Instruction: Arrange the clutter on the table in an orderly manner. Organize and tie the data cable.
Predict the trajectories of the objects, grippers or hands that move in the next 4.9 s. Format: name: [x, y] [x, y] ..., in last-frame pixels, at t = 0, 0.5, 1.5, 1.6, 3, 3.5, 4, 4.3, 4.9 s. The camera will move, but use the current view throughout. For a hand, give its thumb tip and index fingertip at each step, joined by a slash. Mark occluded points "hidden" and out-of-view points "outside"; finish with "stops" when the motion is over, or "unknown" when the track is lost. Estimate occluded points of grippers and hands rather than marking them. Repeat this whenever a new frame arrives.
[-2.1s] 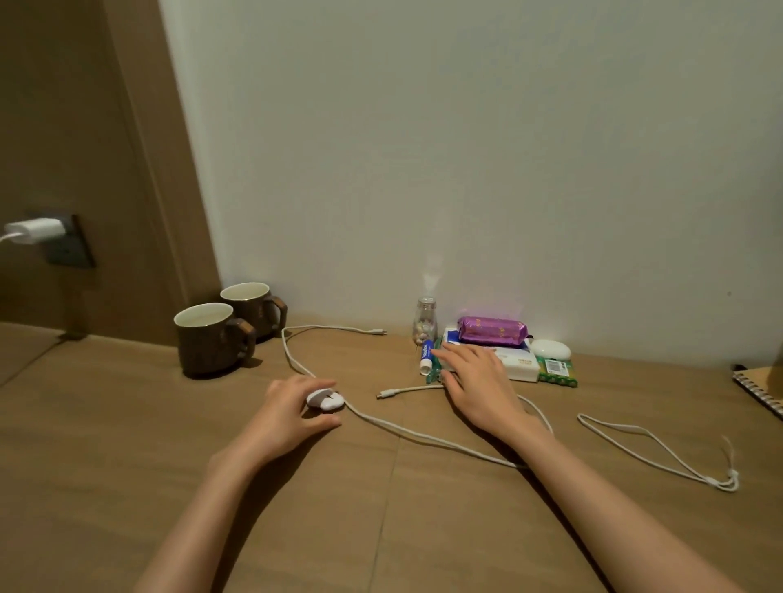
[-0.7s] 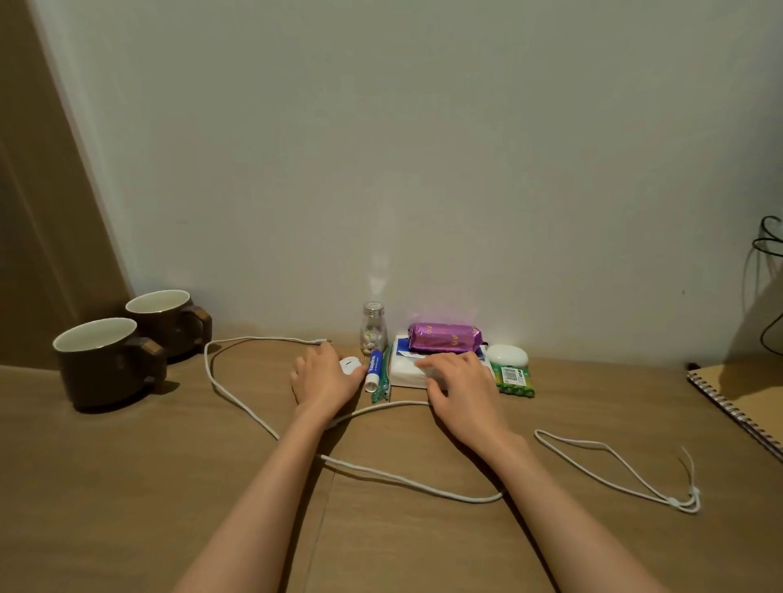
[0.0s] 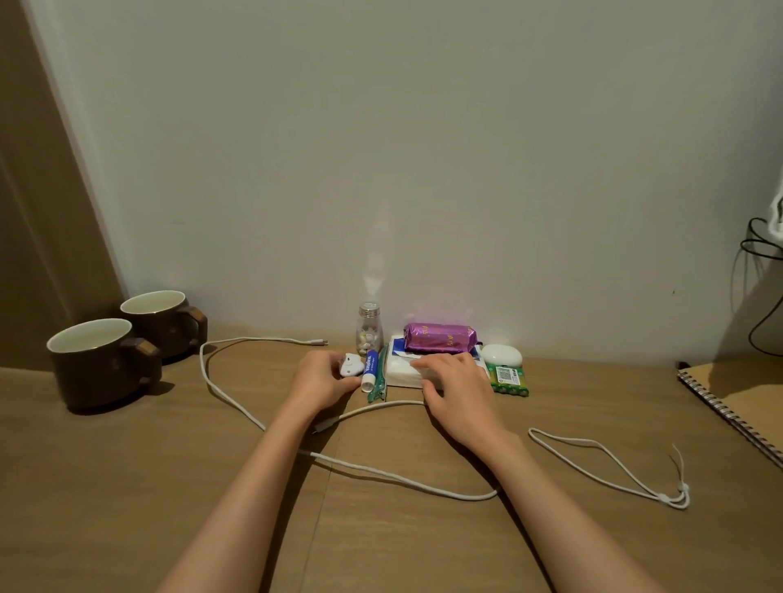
white data cable: [367, 471] [367, 471] [403, 520] [413, 529] [497, 393] [522, 410] [512, 403] [514, 444] [480, 427]
left hand: [364, 375]/[356, 356] [357, 374]/[345, 341] [379, 422]/[389, 421] [382, 398]/[394, 394] [489, 417]/[495, 453] [503, 424]/[516, 459] [507, 412]/[521, 444] [487, 439]/[494, 450] [473, 421]/[477, 412]
right hand: [424, 376]/[411, 355] [422, 369]/[411, 352] [452, 403]/[448, 411] [462, 400]/[460, 410] [509, 380]/[492, 384] [534, 372]/[521, 394] [513, 381]/[485, 389] [575, 356]/[558, 357] [479, 421]/[459, 426]

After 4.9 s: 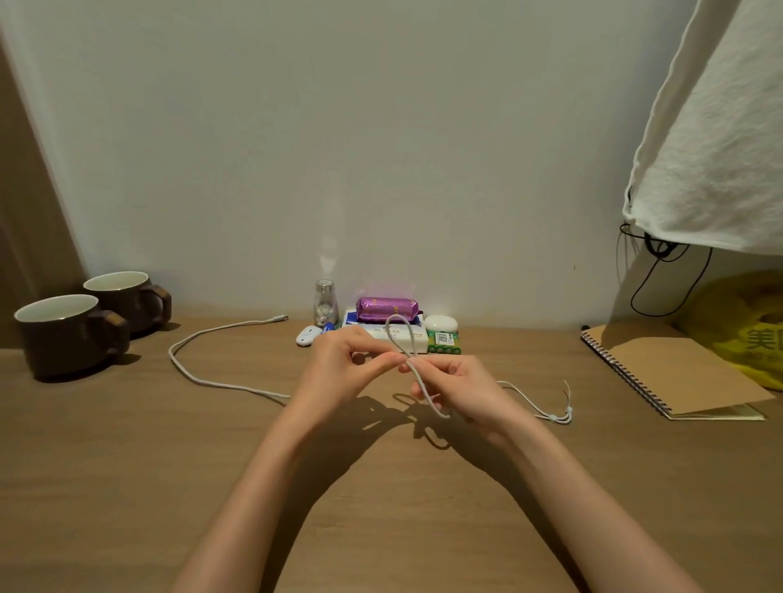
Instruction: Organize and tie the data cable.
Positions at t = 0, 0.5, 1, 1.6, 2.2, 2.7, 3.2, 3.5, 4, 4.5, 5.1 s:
white data cable: [411, 364] [410, 365] [409, 375] [415, 374] [420, 329] [444, 356] [428, 365] [464, 339] [476, 383] [414, 366] [389, 362]
left hand: [403, 357]/[407, 351] [408, 364]/[405, 352] [392, 365]/[410, 356] [393, 384]/[405, 368] [380, 333]/[387, 301] [412, 355]/[415, 351] [421, 372]/[426, 358] [424, 374]/[428, 373] [396, 378]/[400, 373] [405, 372]/[406, 363] [376, 357]/[370, 351]
right hand: [410, 359]/[396, 366] [411, 360]/[393, 365] [417, 362]/[398, 387] [424, 375]/[420, 398] [439, 340]/[431, 357] [438, 336]/[425, 338] [418, 351]/[408, 356] [468, 316]/[454, 314] [481, 309]/[468, 315] [412, 356]/[403, 361] [386, 362]/[383, 378]

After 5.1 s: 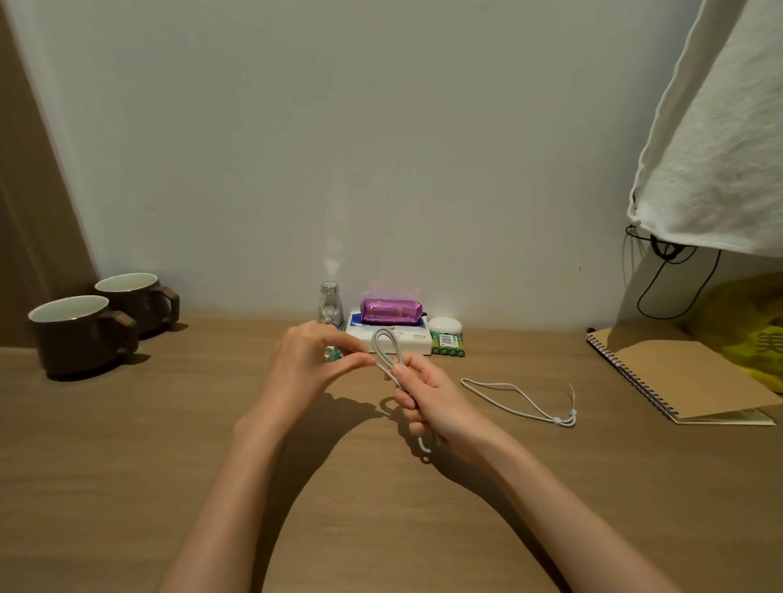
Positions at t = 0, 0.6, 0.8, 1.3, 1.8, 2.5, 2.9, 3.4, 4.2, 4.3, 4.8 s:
white data cable: [391, 363] [395, 367] [405, 335] [442, 311] [412, 334] [417, 338] [483, 315] [478, 330] [460, 344] [454, 347] [470, 341]
left hand: [379, 358]/[373, 352] [364, 334]/[361, 329] [363, 309]/[367, 304] [403, 334]/[406, 324] [405, 344]/[406, 333] [403, 339]/[404, 325] [416, 342]/[421, 314] [417, 337]/[426, 321] [359, 308]/[368, 291] [355, 304]/[361, 296] [423, 366]/[433, 355]
right hand: [389, 363]/[386, 379] [393, 378]/[399, 402] [410, 345]/[413, 375] [435, 318]/[421, 331] [412, 350]/[402, 364] [408, 352]/[402, 369] [474, 295]/[457, 312] [470, 302]/[460, 323] [453, 315]/[431, 320] [448, 319]/[424, 322] [461, 313]/[451, 329]

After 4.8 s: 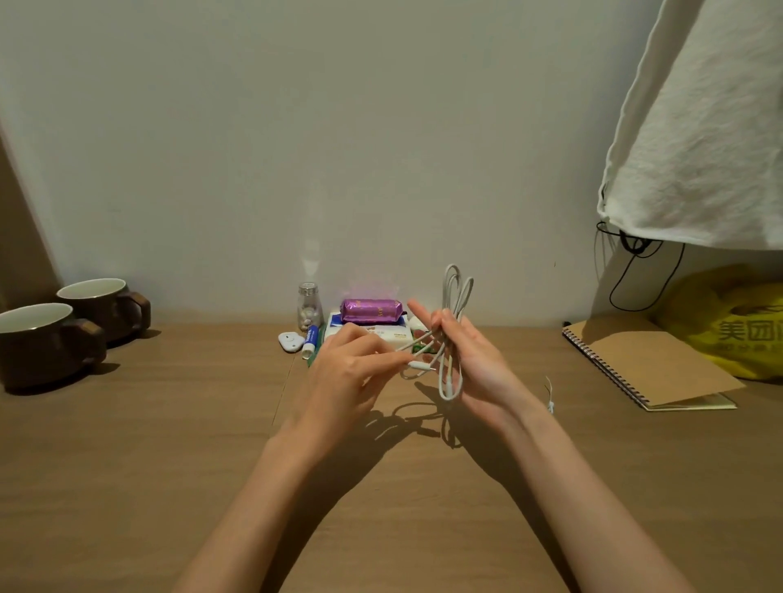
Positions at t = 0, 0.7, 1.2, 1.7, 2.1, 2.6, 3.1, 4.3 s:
white data cable: [448, 339] [444, 338] [431, 339] [429, 341] [454, 331] [427, 371] [421, 393] [426, 393]
left hand: [402, 365]/[412, 353] [401, 365]/[397, 356] [392, 350]/[386, 339] [400, 348]/[382, 343] [426, 357]/[413, 360] [405, 394]/[420, 336] [403, 406]/[410, 395] [416, 393]/[417, 420]
right hand: [439, 311]/[429, 327] [442, 312]/[426, 312] [429, 316]/[416, 310] [424, 319]/[410, 317] [447, 313]/[432, 316] [415, 379]/[413, 401] [407, 401]/[413, 416] [422, 399]/[433, 391]

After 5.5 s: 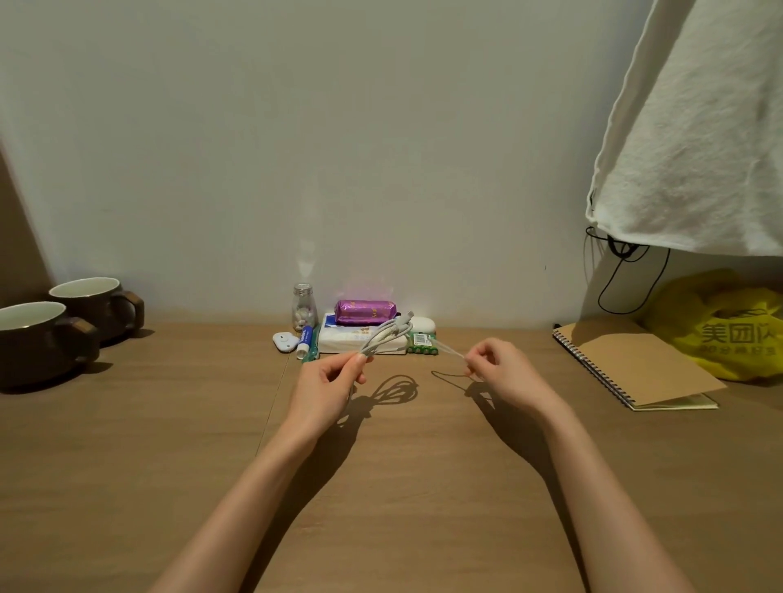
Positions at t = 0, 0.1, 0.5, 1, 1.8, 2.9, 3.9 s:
white data cable: [377, 342] [384, 345] [390, 353] [398, 361] [376, 340] [305, 325] [316, 334]
knotted white string: [459, 356] [460, 347] [435, 342] [435, 333] [392, 369] [363, 335] [365, 344]
left hand: [362, 354]/[375, 351] [370, 357]/[383, 355] [380, 363]/[389, 358] [381, 368]/[380, 363] [365, 351]/[376, 361] [306, 335]/[311, 339] [342, 336]/[340, 356]
right hand: [467, 355]/[465, 365] [466, 338]/[460, 344] [433, 334]/[427, 339] [440, 324]/[437, 328] [396, 358]/[395, 360] [423, 337]/[421, 344] [407, 348]/[407, 347]

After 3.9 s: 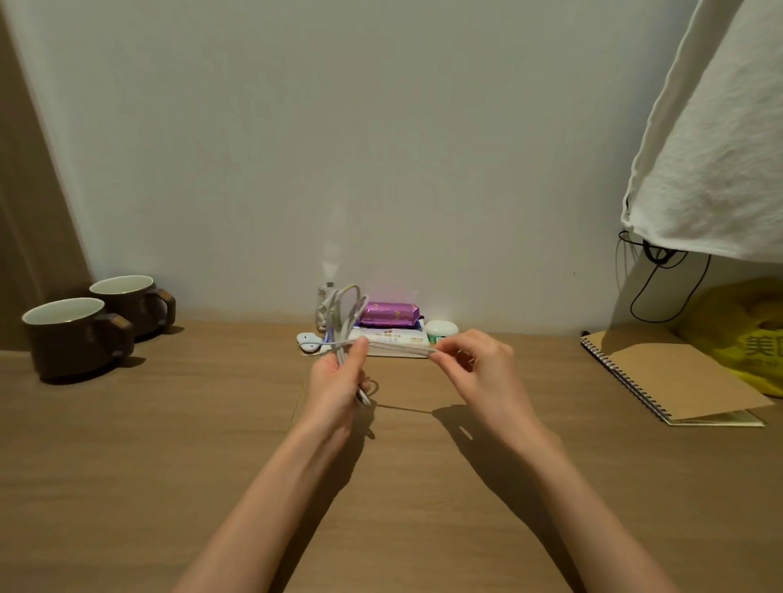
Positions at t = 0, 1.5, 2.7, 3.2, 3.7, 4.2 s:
white data cable: [341, 336] [385, 375] [370, 361] [428, 401] [397, 339] [405, 342]
knotted white string: [391, 347] [416, 357] [384, 375] [428, 386] [396, 346] [399, 350]
left hand: [367, 338]/[365, 358] [380, 383]/[388, 378] [364, 359]/[357, 366] [430, 408]/[436, 407] [406, 339]/[409, 354] [404, 342]/[413, 331]
right hand: [432, 353]/[432, 352] [444, 342]/[433, 336] [403, 389]/[392, 381] [434, 359]/[426, 352] [417, 359]/[410, 350] [411, 357]/[417, 344]

